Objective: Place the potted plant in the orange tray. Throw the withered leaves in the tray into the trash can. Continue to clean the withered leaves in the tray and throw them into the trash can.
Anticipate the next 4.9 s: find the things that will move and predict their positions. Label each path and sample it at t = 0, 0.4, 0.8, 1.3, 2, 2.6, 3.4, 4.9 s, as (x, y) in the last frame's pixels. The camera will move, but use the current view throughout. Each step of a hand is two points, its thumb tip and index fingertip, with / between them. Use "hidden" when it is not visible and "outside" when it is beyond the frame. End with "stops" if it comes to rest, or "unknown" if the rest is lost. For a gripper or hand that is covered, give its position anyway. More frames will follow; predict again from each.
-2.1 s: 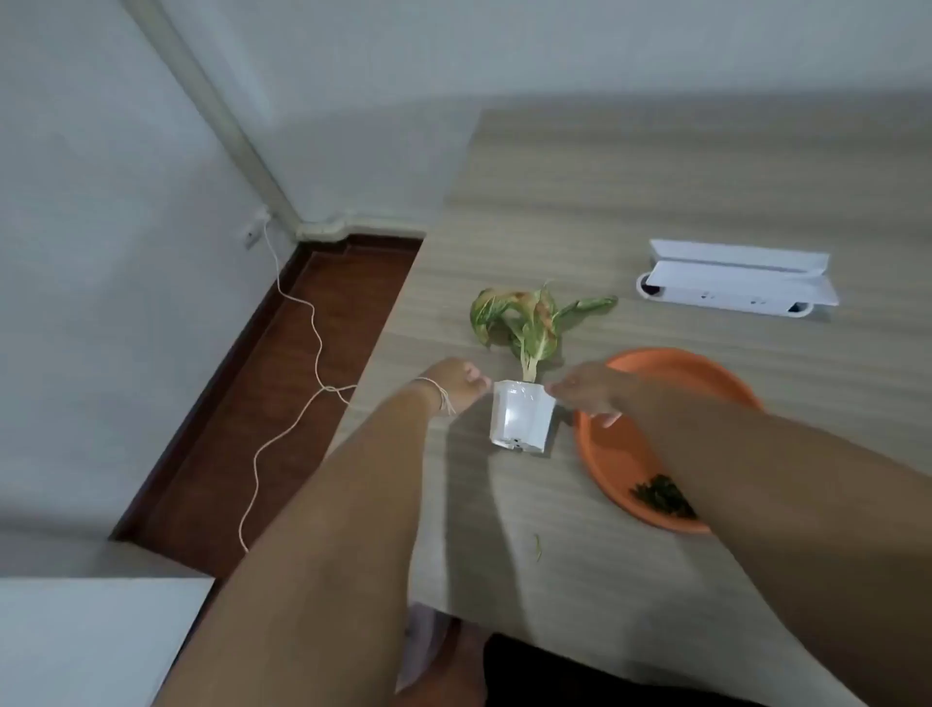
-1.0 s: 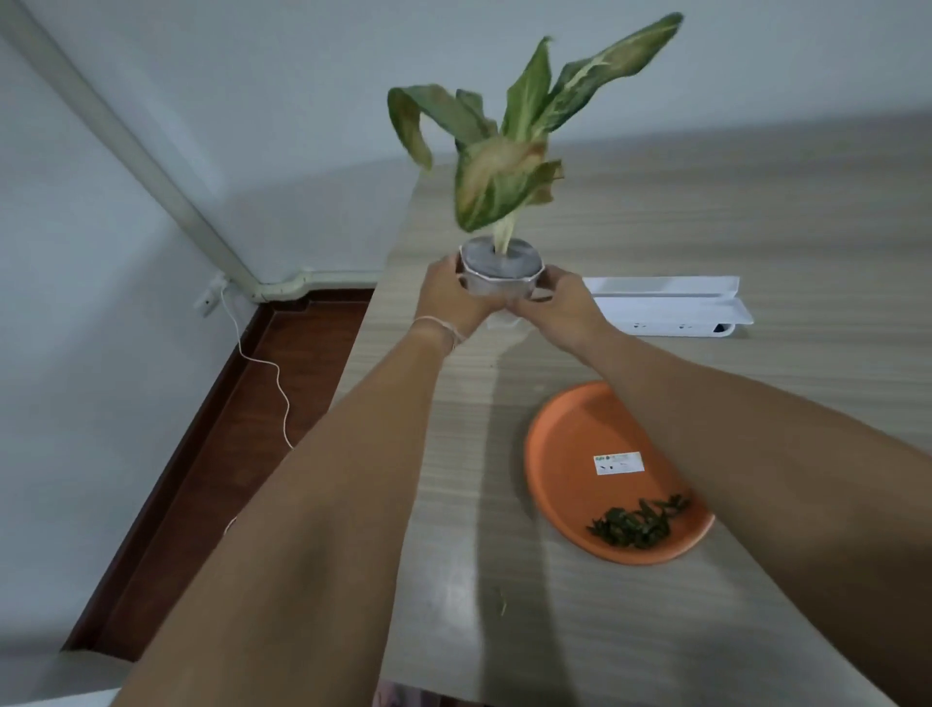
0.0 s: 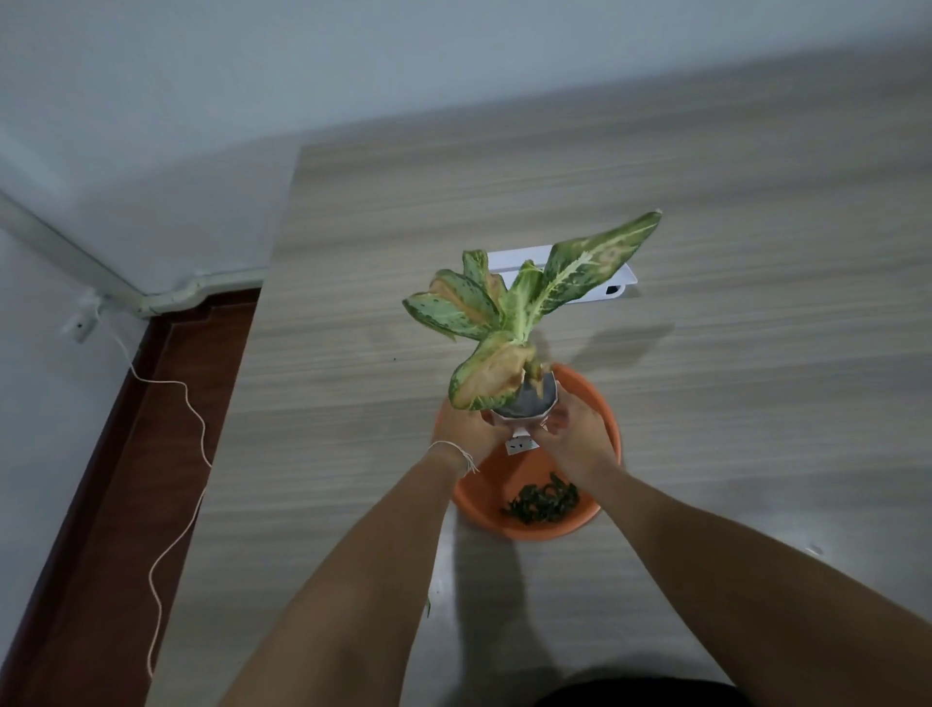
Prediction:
bunch of withered leaves: (527, 506) (527, 506) (527, 506) (523, 503) (494, 473) (268, 623) outside hidden
bunch of withered leaves: (556, 497) (556, 497) (556, 497) (537, 498) (543, 463) (334, 581) outside hidden
left hand: (516, 426)/(504, 395) (509, 420)/(499, 401) (515, 487)/(503, 456) (522, 505)/(523, 501) (491, 489)/(492, 485) (254, 668)/(249, 671) outside (503, 526)/(475, 486)
right hand: (524, 424)/(529, 382) (533, 426)/(531, 394) (537, 487)/(544, 456) (542, 498)/(538, 493) (552, 455)/(541, 457) (329, 579)/(323, 585) outside (569, 491)/(564, 481)

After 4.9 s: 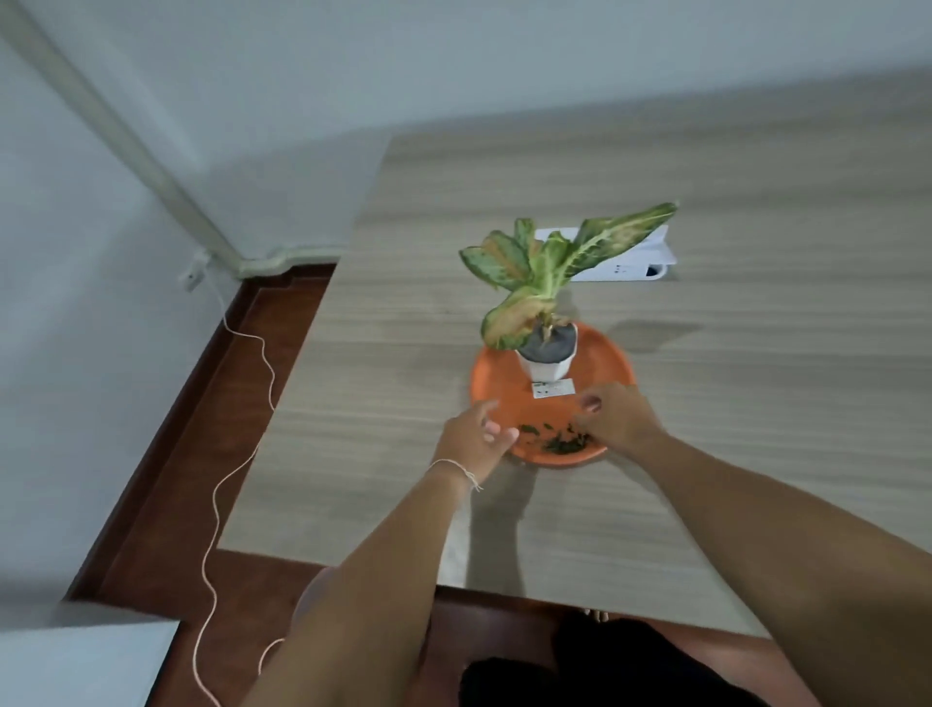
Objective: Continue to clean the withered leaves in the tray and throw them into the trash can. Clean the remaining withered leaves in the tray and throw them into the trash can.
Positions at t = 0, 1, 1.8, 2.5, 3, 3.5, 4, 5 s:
small pinch of withered leaves: (553, 445) (555, 443) (490, 422) (192, 615) (147, 647) (230, 701) hidden hidden
small pinch of withered leaves: (575, 442) (562, 439) (528, 407) (241, 562) (184, 617) (247, 688) hidden hidden
left hand: (516, 433)/(498, 404) (552, 432)/(551, 438) (491, 426)/(494, 421) (194, 625)/(196, 617) (149, 658)/(154, 645) (168, 646)/(187, 648) (268, 518)/(277, 533) (541, 445)/(540, 440)
right hand: (578, 418)/(575, 412) (568, 437)/(567, 439) (537, 409)/(529, 408) (252, 564)/(246, 565) (178, 610)/(177, 608) (229, 582)/(238, 595) (373, 479)/(380, 491) (585, 436)/(587, 433)

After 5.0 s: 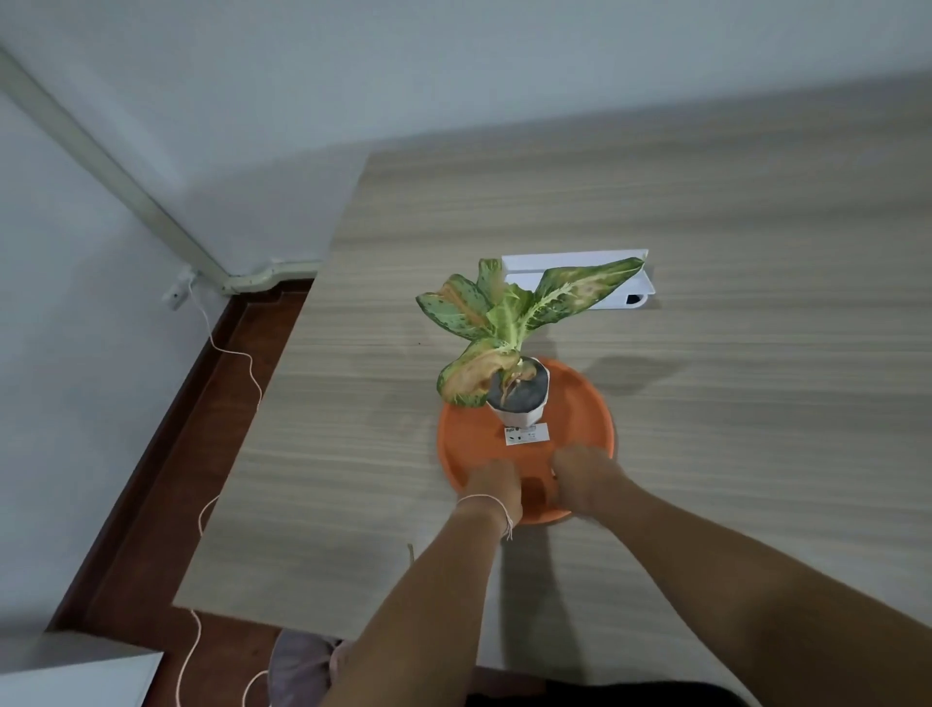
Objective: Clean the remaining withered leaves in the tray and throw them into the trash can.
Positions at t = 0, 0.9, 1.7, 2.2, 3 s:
tiny withered leaf scraps: (555, 475) (515, 476) outside outside hidden
left hand: (513, 495)/(513, 487) (455, 493)/(461, 485) outside outside outside
right hand: (560, 486)/(562, 480) (520, 490)/(513, 484) outside outside (166, 668)/(165, 672)

